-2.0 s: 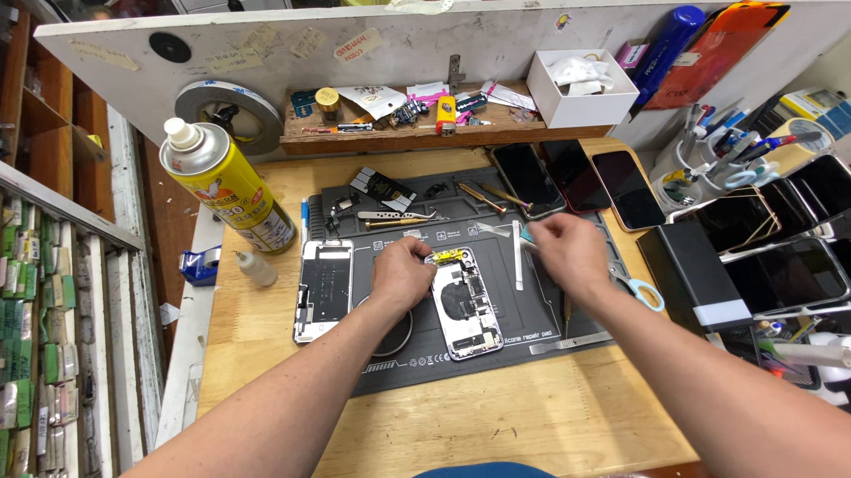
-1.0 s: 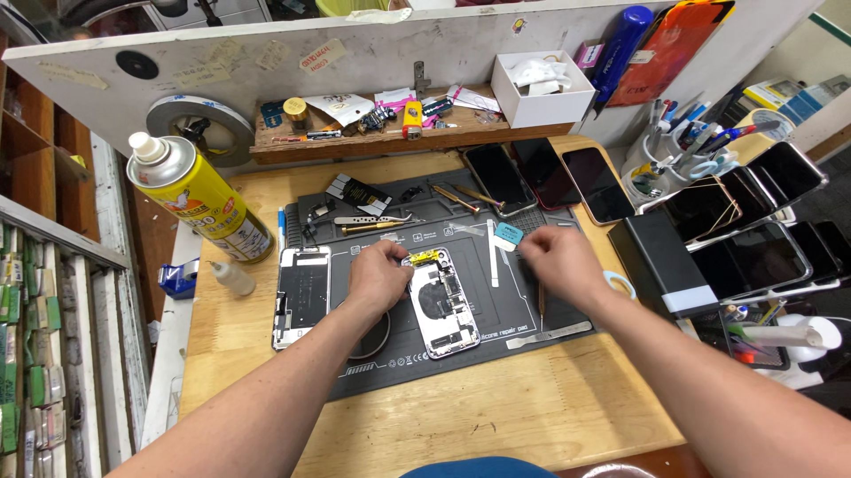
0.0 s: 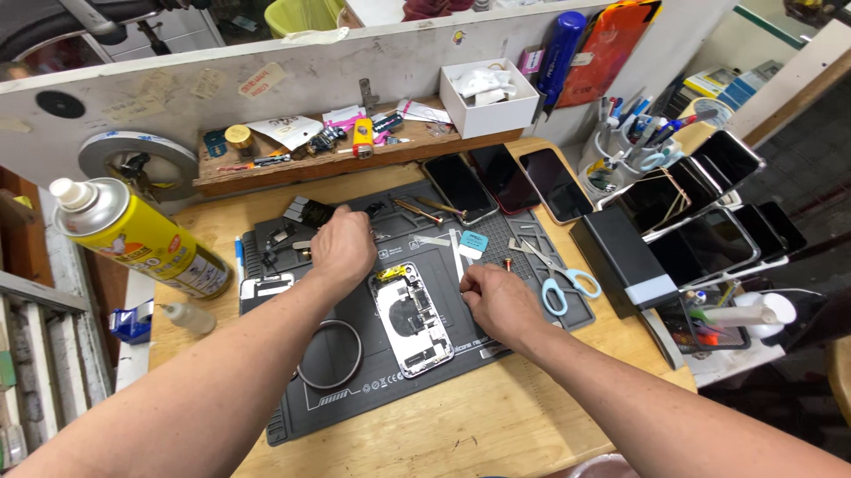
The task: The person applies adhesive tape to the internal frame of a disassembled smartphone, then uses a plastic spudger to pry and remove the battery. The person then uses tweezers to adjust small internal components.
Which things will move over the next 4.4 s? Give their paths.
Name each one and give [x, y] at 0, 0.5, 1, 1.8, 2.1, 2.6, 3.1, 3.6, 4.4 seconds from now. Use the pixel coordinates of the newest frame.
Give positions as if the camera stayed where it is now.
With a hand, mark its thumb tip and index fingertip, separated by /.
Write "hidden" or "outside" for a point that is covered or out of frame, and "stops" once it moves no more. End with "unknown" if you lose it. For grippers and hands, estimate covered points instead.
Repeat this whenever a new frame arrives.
silver metal tweezers: [323, 242] [349, 256] [381, 275] [395, 282] [400, 284] [400, 284] [403, 283] [415, 282] [415, 282]
left hand: [361, 237]/[364, 234] [348, 239]/[355, 231] [356, 260]/[363, 260] [376, 298]/[365, 279] [378, 299]/[368, 280] stops
right hand: [466, 295]/[468, 292] [466, 297]/[468, 293] [390, 286]/[389, 271] [414, 297]/[414, 284] [409, 291]/[413, 282] [408, 291]/[412, 282] [407, 291]/[413, 282] [418, 286]/[421, 277] [415, 287]/[419, 280]

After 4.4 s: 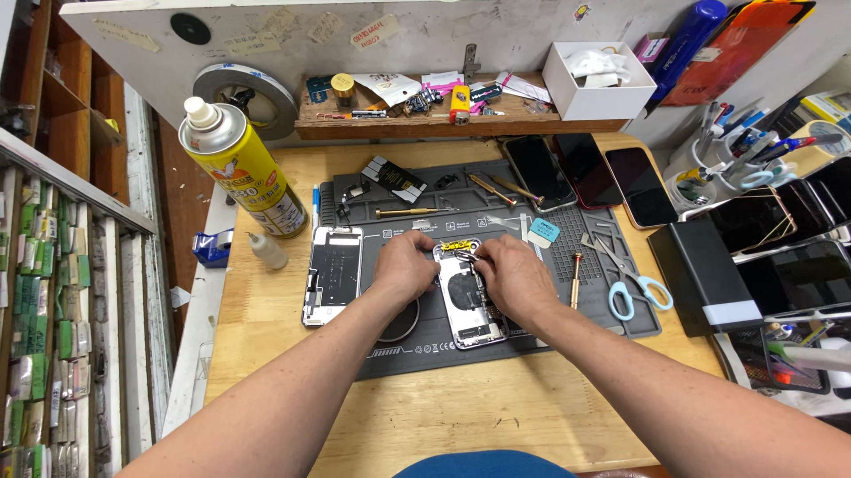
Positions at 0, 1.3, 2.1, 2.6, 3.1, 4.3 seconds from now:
silver metal tweezers: [475, 258] [503, 256] [503, 253] [484, 237] [492, 243] [496, 263]
left hand: [437, 269]/[434, 250] [436, 268]/[433, 250] [437, 268]/[432, 250] [437, 268]/[434, 249] [436, 267]/[432, 249] [451, 278]/[455, 253]
right hand: [476, 263]/[480, 257] [492, 252]/[488, 256] [483, 270]/[497, 263] [479, 248]/[486, 248] [470, 266]/[487, 247] [488, 267]/[489, 258]

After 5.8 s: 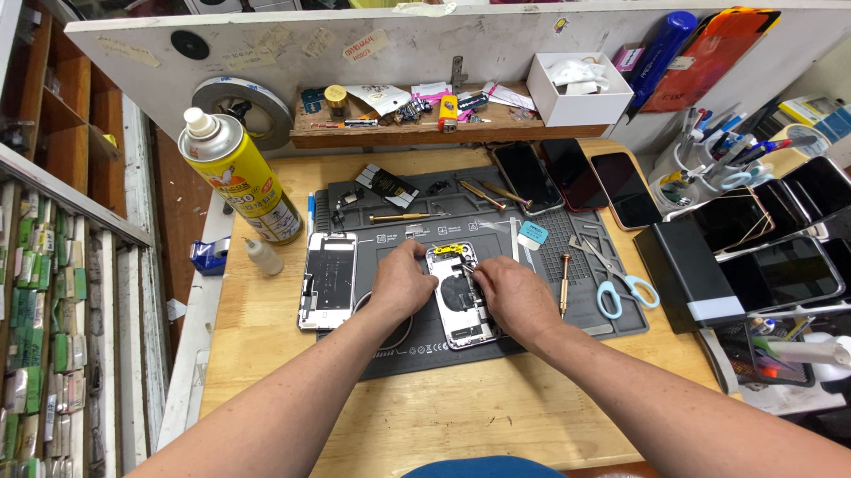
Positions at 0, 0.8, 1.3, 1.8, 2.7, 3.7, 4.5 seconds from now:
silver metal tweezers: [473, 272] [480, 272] [489, 270] [487, 277] [481, 278] [501, 267] hidden
left hand: [434, 284]/[422, 254] [450, 265]/[419, 253] [458, 268]/[420, 250] [453, 270]/[420, 249] [461, 278]/[422, 251] [435, 270]/[423, 253] [418, 262]/[408, 249]
right hand: [476, 274]/[480, 276] [484, 277]/[487, 278] [491, 273]/[493, 274] [493, 282]/[493, 281] [489, 285]/[490, 284] [503, 276]/[509, 269] [491, 276]/[482, 278]

